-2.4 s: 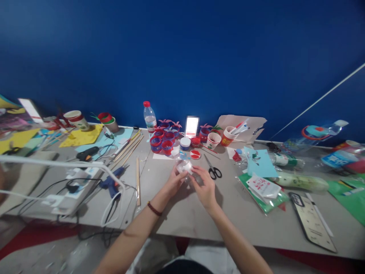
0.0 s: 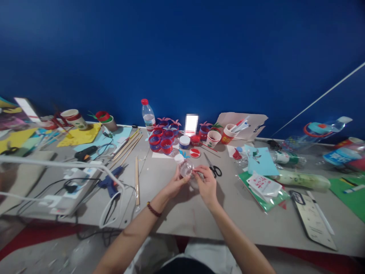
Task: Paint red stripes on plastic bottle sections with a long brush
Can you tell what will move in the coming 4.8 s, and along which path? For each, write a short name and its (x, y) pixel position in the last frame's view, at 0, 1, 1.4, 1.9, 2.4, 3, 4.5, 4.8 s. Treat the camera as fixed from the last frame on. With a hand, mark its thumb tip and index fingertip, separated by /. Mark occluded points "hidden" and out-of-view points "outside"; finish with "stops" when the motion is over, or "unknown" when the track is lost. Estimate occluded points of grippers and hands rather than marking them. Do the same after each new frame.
white bottle label: hidden hidden hidden (192, 174) (191, 174) (191, 176) (188, 167) (187, 167)

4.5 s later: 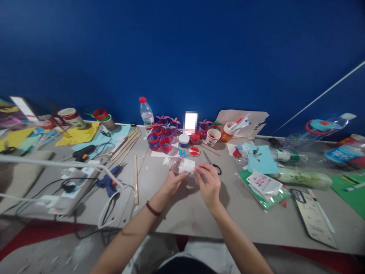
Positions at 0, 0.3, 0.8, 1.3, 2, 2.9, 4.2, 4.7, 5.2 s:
clear plastic bottle with white cap: (181, 166) (180, 166) (180, 168) (179, 167) (180, 167) (181, 167) (181, 172) (182, 173) (185, 176)
white bottle label: (187, 166) (186, 166) (186, 167) (186, 166) (186, 166) (182, 168) (181, 173) (182, 174) (185, 178)
left hand: (188, 173)/(182, 159) (188, 174)/(180, 160) (190, 175)/(181, 162) (189, 175)/(179, 161) (188, 174)/(179, 162) (187, 172)/(183, 162) (184, 171)/(187, 166) (186, 173)/(187, 165) (192, 178)/(190, 167)
right hand: (198, 171)/(195, 169) (197, 172)/(194, 170) (196, 171)/(194, 172) (197, 173)/(194, 168) (196, 174)/(194, 172) (189, 176)/(189, 170) (189, 177)/(187, 169) (192, 175)/(189, 170) (194, 172)/(194, 176)

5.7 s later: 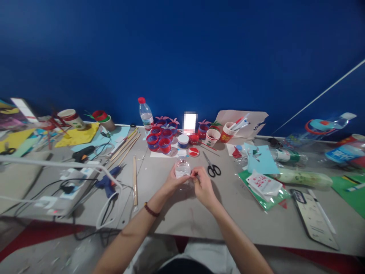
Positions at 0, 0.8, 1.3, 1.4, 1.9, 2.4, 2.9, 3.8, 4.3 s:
clear plastic bottle with white cap: (182, 168) (178, 167) (173, 166) (172, 163) (169, 164) (175, 172) (179, 177) (175, 170) (174, 168)
white bottle label: (182, 172) (180, 174) (175, 173) (173, 173) (188, 168) (205, 165) (194, 175) (190, 191) (195, 191)
left hand: (189, 177)/(184, 163) (180, 167)/(177, 159) (174, 160)/(171, 156) (170, 158)/(171, 155) (160, 157)/(170, 157) (174, 163)/(177, 161) (182, 170)/(184, 165) (176, 160)/(178, 163) (173, 160)/(176, 161)
right hand: (193, 174)/(191, 178) (190, 178)/(186, 180) (186, 184)/(180, 185) (184, 186)/(178, 188) (204, 167)/(204, 168) (234, 163)/(237, 159) (194, 174)/(192, 167) (190, 175)/(193, 168) (196, 177)/(197, 171)

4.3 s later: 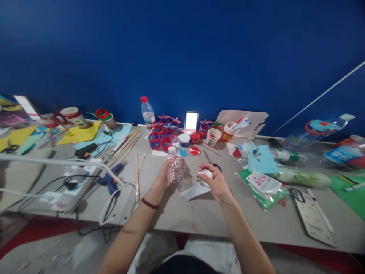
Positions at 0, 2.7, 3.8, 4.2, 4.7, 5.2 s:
clear plastic bottle with white cap: (176, 166) (181, 170) (182, 166) (183, 159) (182, 165) (183, 166)
white bottle label: (197, 188) (300, 240) stops
black-handled scissors: (212, 165) (212, 165) (213, 164) (206, 165) (206, 173) (205, 174)
left hand: (175, 158)/(178, 159) (183, 164)/(181, 161) (183, 161)/(185, 158) (184, 152)/(183, 154) (183, 156)/(186, 160) (183, 158)/(187, 161)

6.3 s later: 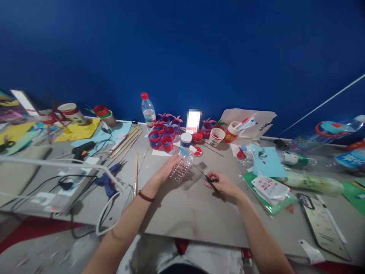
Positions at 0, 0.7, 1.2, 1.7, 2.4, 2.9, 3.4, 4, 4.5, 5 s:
clear plastic bottle with white cap: (182, 167) (181, 167) (180, 166) (186, 167) (194, 168) (193, 167) (198, 170) (197, 171) (195, 169) (190, 166)
black-handled scissors: (208, 179) (209, 180) (208, 179) (208, 178) (210, 170) (212, 170) (215, 169) (214, 170) hidden hidden
right hand: (203, 185)/(209, 182) (204, 186)/(211, 184) (204, 187)/(213, 186) (202, 183)/(210, 183) (199, 177)/(205, 170) (201, 176)/(206, 169) stops

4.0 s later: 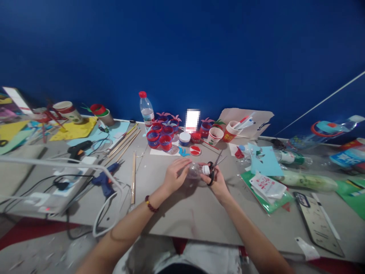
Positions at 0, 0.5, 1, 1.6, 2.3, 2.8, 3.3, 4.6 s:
clear plastic bottle with white cap: (196, 170) (193, 168) (189, 166) (184, 161) stops
black-handled scissors: (213, 169) hidden hidden (210, 182) (209, 185) (207, 185) stops
left hand: (190, 167)/(193, 163) (190, 164)/(193, 165) (189, 167)/(192, 161) (191, 166)/(184, 157) (190, 169)/(182, 158) (188, 171)/(181, 159) (189, 170)/(183, 161) (187, 169)/(185, 159)

